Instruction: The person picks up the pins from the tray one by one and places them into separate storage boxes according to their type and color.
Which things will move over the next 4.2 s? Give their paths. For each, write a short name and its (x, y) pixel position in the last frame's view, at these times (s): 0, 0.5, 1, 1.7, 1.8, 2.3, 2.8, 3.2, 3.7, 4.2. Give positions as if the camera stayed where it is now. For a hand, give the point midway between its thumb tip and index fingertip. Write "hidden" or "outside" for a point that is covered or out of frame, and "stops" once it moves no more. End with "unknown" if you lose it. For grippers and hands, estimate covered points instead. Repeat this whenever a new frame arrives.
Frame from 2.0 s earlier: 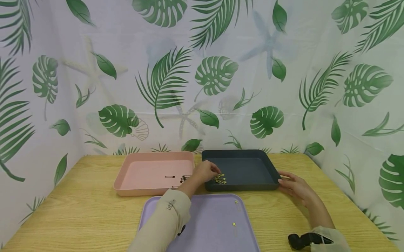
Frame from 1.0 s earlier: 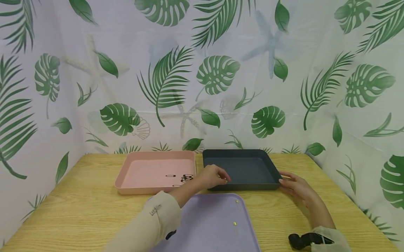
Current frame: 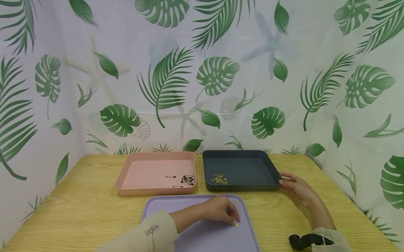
gold safety pin: (236, 225) (238, 228) (239, 229) (238, 227) (238, 227) (235, 223) (233, 215) (230, 201) (225, 184) (221, 176)
left hand: (239, 214) (239, 218) (239, 216) (238, 216) (238, 216) (237, 213) (235, 205) (233, 193) (229, 178) (225, 171)

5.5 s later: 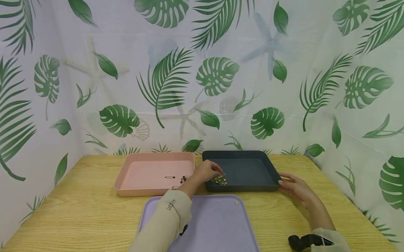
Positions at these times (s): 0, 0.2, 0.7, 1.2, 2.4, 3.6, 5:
left hand: (226, 170) (226, 170) (226, 169) (229, 177) (240, 201) (238, 203) (236, 202)

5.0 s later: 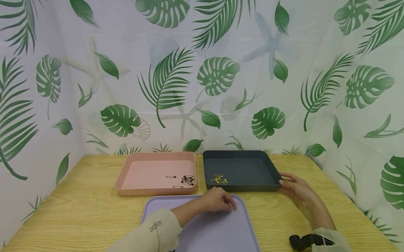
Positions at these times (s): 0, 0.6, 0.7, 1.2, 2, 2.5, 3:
gold safety pin: (235, 211) (232, 200) (232, 198) (229, 186) (225, 175) (225, 175) (223, 179)
left hand: (237, 202) (234, 192) (234, 190) (232, 180) (228, 170) stops

